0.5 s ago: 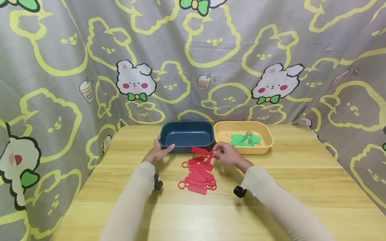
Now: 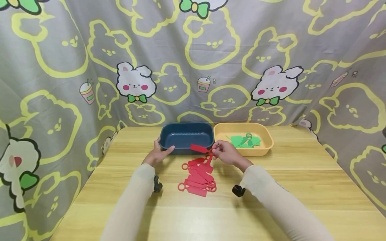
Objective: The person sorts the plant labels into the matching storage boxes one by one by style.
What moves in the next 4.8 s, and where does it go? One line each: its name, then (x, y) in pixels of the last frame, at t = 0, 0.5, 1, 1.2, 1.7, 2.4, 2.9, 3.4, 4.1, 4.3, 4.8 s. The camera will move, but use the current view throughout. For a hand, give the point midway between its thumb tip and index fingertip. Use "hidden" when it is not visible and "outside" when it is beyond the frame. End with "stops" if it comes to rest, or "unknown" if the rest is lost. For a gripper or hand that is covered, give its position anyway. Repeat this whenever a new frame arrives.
red ring-top plant label: (200, 149) (201, 143) (199, 140) (199, 141) (197, 137) (189, 142) stops
right hand: (213, 151) (213, 147) (211, 144) (210, 143) (208, 140) (208, 142) (206, 160) (207, 171) (209, 172) (210, 174) (208, 169)

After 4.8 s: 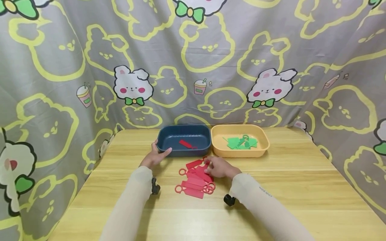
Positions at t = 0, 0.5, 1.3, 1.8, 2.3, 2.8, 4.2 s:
red T-shaped plant label: (203, 171) (203, 172) (205, 172) (206, 172) (206, 169) (205, 164) (202, 157)
right hand: (204, 170) (204, 174) (208, 174) (213, 174) (214, 172) (211, 169) (209, 162)

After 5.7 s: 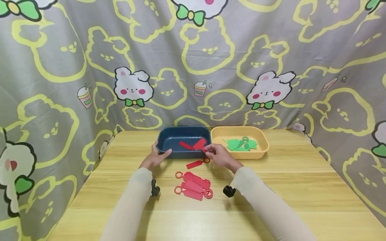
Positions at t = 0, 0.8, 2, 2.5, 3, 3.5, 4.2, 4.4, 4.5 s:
red T-shaped plant label: (200, 145) (198, 145) (190, 146) stops
right hand: (205, 153) (204, 153) (204, 152) (202, 163) (205, 164) (206, 165) (209, 169) stops

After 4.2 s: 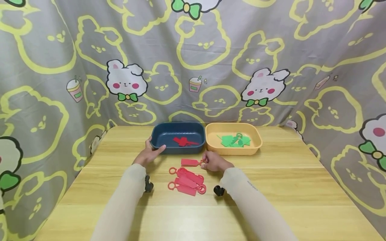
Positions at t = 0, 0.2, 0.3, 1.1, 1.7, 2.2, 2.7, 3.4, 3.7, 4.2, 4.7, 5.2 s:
red ring-top plant label: (190, 163) (190, 162) (190, 163) (191, 164) (189, 162) (189, 158) (190, 153) (189, 145) (188, 141) (189, 136) (189, 134) (189, 133)
right hand: (203, 165) (203, 165) (203, 165) (204, 165) (203, 165) (204, 163) (205, 160) (201, 154) (201, 150) (201, 146) (202, 144) (201, 142)

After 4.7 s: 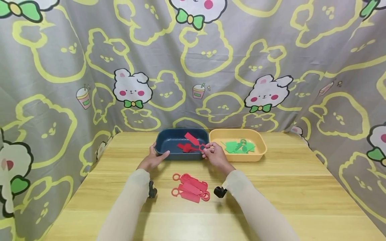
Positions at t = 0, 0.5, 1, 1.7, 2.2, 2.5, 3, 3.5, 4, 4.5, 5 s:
red ring-top plant label: (192, 139) (192, 138) (189, 147) stops
red ring-top plant label: (197, 183) (197, 183) (197, 183) (197, 183) (196, 183) (196, 183) (196, 182) (198, 178) (199, 176) (197, 174) (196, 170)
right hand: (205, 150) (204, 148) (204, 148) (197, 174) (195, 188) (196, 187) (197, 185) (199, 179) (199, 175) (197, 173) (198, 171)

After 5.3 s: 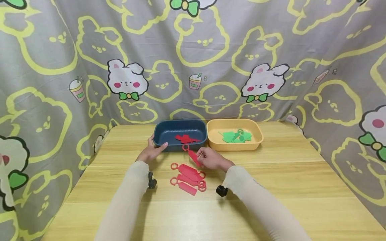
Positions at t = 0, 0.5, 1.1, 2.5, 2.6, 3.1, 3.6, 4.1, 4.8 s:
red ring-top plant label: (194, 158) (195, 152) (195, 147) (190, 139) stops
red ring-top plant label: (189, 169) (189, 169) (189, 169) (189, 169) (189, 169) (189, 169) (189, 169) (188, 170) (188, 161)
right hand: (198, 160) (199, 155) (200, 150) (200, 138) (200, 139) (197, 152) (191, 172) (192, 178) (191, 165)

